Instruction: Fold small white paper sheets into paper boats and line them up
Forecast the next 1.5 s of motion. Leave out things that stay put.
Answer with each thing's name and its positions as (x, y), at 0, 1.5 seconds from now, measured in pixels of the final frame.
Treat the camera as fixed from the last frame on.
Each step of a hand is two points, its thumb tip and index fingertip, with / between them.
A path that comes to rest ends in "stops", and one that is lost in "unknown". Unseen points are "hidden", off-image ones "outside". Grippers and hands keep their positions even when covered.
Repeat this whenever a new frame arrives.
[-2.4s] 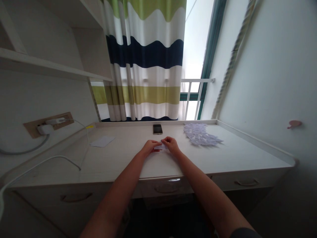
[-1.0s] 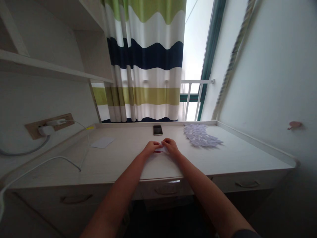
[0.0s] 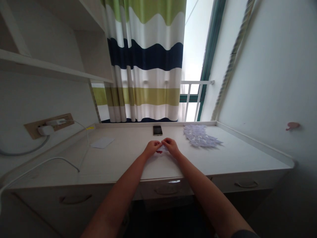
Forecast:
small white paper sheet: (162, 148) (157, 142)
left hand: (164, 143)/(162, 147) (158, 140)/(157, 142)

